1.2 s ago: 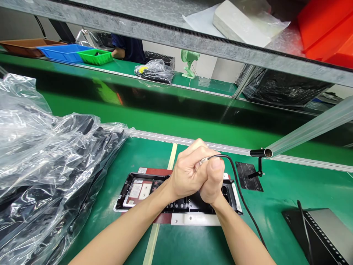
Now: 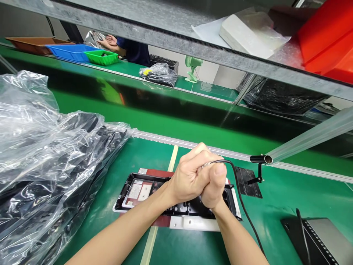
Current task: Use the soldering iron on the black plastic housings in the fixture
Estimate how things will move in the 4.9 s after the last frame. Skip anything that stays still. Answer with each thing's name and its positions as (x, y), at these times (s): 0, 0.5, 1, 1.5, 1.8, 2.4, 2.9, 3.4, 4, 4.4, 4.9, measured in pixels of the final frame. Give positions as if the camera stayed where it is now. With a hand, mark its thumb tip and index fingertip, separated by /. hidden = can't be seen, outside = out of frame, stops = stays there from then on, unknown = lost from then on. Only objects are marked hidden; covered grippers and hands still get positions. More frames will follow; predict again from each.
yellow-handled soldering iron: (207, 171) (206, 172) (202, 173) stops
left hand: (217, 167)/(226, 164) (185, 155)/(194, 141) (179, 189)/(173, 194) (179, 193)/(170, 197) stops
right hand: (214, 162)/(204, 178) (217, 154)/(203, 173) (215, 154)/(203, 175) (215, 153)/(203, 175) (215, 153)/(203, 175) (212, 153)/(201, 175) stops

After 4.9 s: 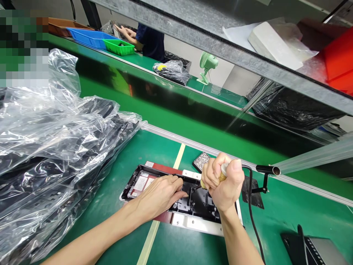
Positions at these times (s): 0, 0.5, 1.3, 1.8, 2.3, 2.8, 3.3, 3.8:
yellow-handled soldering iron: (218, 174) (219, 174) (281, 185) (302, 181) (313, 179) (298, 177) stops
black plastic housing: (181, 196) (181, 196) (181, 196) (181, 196) (181, 196) (181, 196) (181, 196) (190, 201)
right hand: (235, 155)/(218, 176) (237, 154)/(220, 175) (348, 172)/(296, 192) unknown

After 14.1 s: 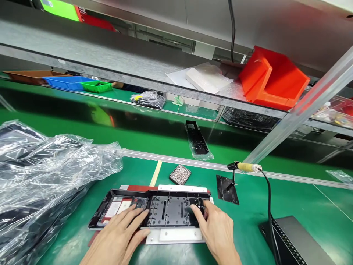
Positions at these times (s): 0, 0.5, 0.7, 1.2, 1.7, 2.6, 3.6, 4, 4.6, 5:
yellow-handled soldering iron: (245, 167) (245, 167) (245, 167) (245, 167) (250, 167) (283, 172) (289, 179) (282, 180) (222, 194) (203, 197)
left hand: (145, 229)/(151, 211) (177, 167)/(179, 170) (181, 168)/(180, 173) (179, 165)/(178, 170) (180, 167)/(180, 172) (184, 172)/(182, 176) (188, 213)/(191, 219) (182, 216)/(191, 213) (166, 216)/(177, 208) (162, 211)/(171, 203)
right hand: (196, 205)/(203, 211) (206, 203)/(204, 202) (209, 203)/(206, 202) (239, 178)/(240, 174) (245, 163)/(255, 164) (283, 166)/(292, 166) (295, 174)/(305, 172) (283, 176)/(290, 172) (235, 175)/(225, 195) (209, 176)/(206, 196)

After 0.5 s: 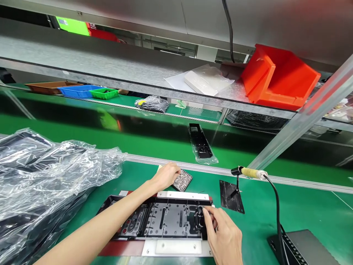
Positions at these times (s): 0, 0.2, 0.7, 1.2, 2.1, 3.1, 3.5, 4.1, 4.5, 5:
yellow-handled soldering iron: (250, 173) (250, 173) (250, 173) (254, 173) (291, 182) (298, 192) (289, 194) (218, 208) (199, 208) (198, 210)
left hand: (178, 172)/(179, 175) (182, 173)/(180, 178) (179, 170)/(179, 175) (180, 172)/(180, 178) (185, 177)/(182, 182) (186, 223)/(190, 230) (180, 226)/(190, 224) (163, 226)/(174, 218) (159, 220)/(168, 213) (159, 221)/(166, 213)
right hand: (206, 213)/(205, 211) (209, 212)/(206, 211) (242, 186)/(244, 181) (249, 169)/(261, 170) (291, 175)/(302, 176) (305, 186)/(317, 184) (290, 188)/(298, 184) (232, 185)/(222, 209) (205, 185)/(202, 207) (201, 187)/(198, 207)

